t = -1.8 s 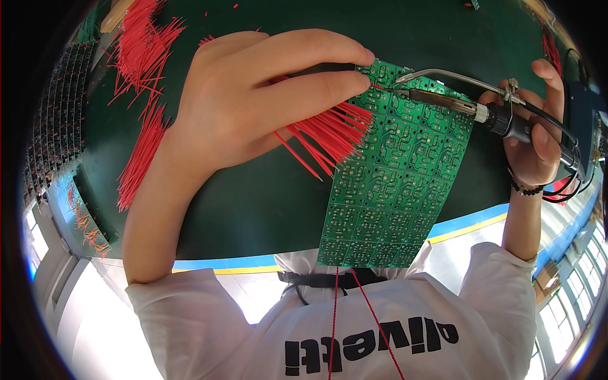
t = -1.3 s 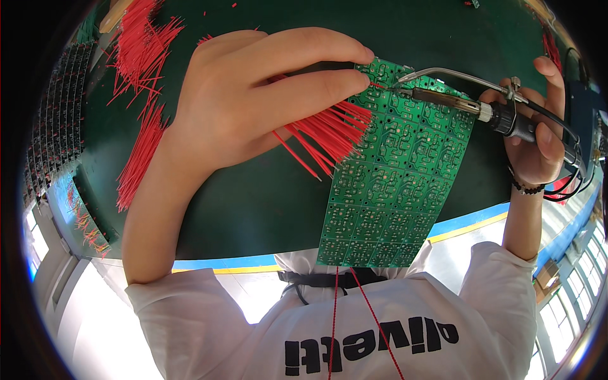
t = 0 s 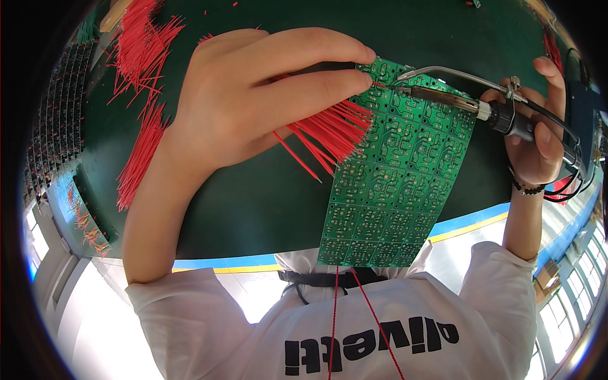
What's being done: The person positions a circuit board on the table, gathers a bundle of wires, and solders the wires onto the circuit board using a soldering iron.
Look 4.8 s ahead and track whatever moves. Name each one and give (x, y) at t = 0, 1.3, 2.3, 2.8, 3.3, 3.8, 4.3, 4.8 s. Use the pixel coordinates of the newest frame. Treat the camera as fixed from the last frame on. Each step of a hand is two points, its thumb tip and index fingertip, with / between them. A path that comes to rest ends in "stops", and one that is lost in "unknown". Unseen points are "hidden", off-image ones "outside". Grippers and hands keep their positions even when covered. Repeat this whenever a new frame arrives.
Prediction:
bundle of red wires: hidden (321, 122) (324, 121) (324, 121) (322, 122) (320, 122) (240, 82) (275, 222)
soldering iron: (502, 117) (502, 117) (503, 116) (501, 115) (502, 115) (506, 114) (508, 80) (508, 59)
single red wire: hidden (376, 85) (379, 85) (378, 86) (377, 86) (376, 87) (337, 179) (337, 179)
right hand: (546, 134)/(529, 59) (546, 133)/(527, 56) (547, 132)/(526, 57) (543, 129)/(524, 56) (546, 128)/(526, 55) (550, 131)/(525, 51) (551, 96)/(530, 35) (547, 75)/(531, 24)

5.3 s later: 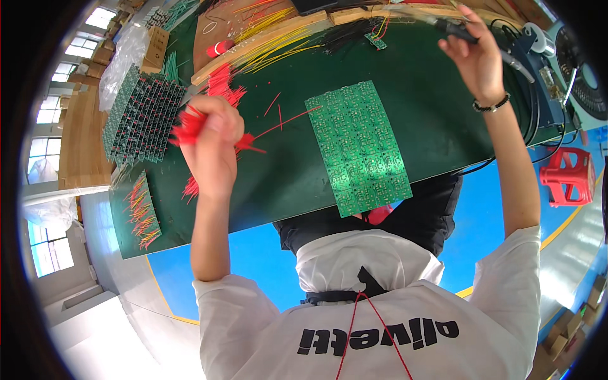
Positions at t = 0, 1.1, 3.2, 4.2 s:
bundle of red wires: (207, 133) (228, 142) (280, 105) (269, 99)
soldering iron: (451, 28) (384, 10) (473, 45) (483, 47)
left hand: (235, 117)/(230, 120) (246, 124)/(242, 141) (285, 90)/(285, 86) (283, 89)/(281, 87)
right hand: (471, 25)/(456, 12) (407, 10)/outside (486, 44)/(495, 42) (493, 49)/(491, 58)

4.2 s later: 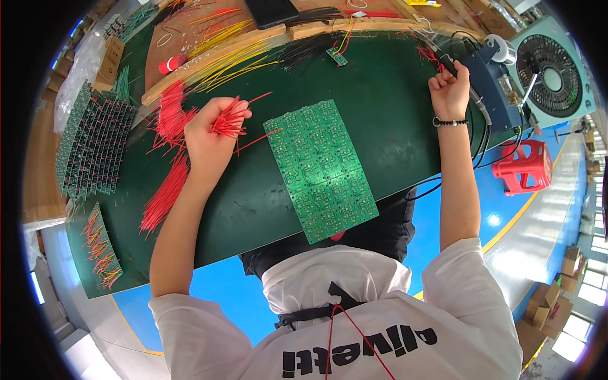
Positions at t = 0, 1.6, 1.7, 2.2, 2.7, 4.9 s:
bundle of red wires: (229, 121) (267, 149) (268, 149) (268, 148) (269, 147) hidden
soldering iron: (446, 61) (378, 104) (378, 106) (374, 107) hidden (371, 109)
left hand: (243, 109)/(241, 107) (276, 134)/(277, 124) (276, 134)/(277, 124) unknown
right hand: (456, 62)/(452, 71) (399, 89)/(379, 68) stops

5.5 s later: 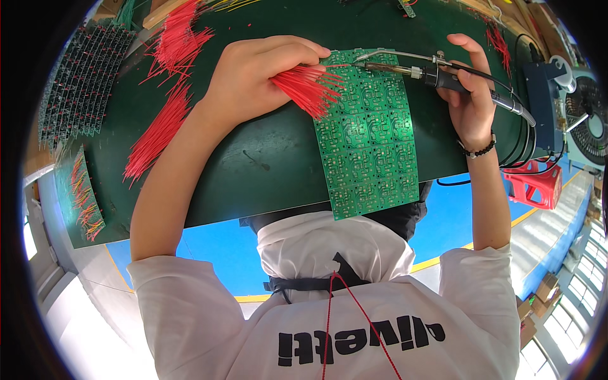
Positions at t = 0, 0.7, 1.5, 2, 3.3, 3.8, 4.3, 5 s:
bundle of red wires: (300, 86) (285, 73) (268, 59) (257, 46) (297, 89) (301, 85) stops
single red wire: (334, 66) (329, 68) (324, 70) (314, 51) (356, 62) (350, 62) stops

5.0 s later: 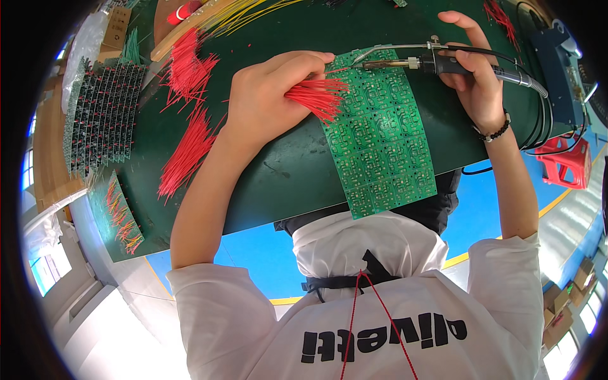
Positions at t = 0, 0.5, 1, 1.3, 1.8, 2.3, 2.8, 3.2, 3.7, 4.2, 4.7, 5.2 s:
bundle of red wires: (310, 95) (309, 95) (310, 94) (311, 93) (311, 94) (319, 98) (265, 67) (147, 64) (200, 57) (208, 77) (258, 101) (268, 90)
soldering iron: (432, 63) (431, 63) (433, 62) (434, 61) (433, 61) (432, 56) (429, 54) (433, 46) (431, 43) (440, 46) (461, 60) (454, 51)
left hand: (312, 81)/(315, 73) (311, 81)/(314, 73) (311, 81)/(314, 72) (312, 81)/(314, 72) (315, 80)/(315, 73) (322, 80)/(314, 80) (283, 46)/(290, 43) (136, 45)/(142, 35) (230, 43)/(234, 42) (268, 58)/(264, 55) (275, 71)/(263, 58) (272, 60)/(264, 49)

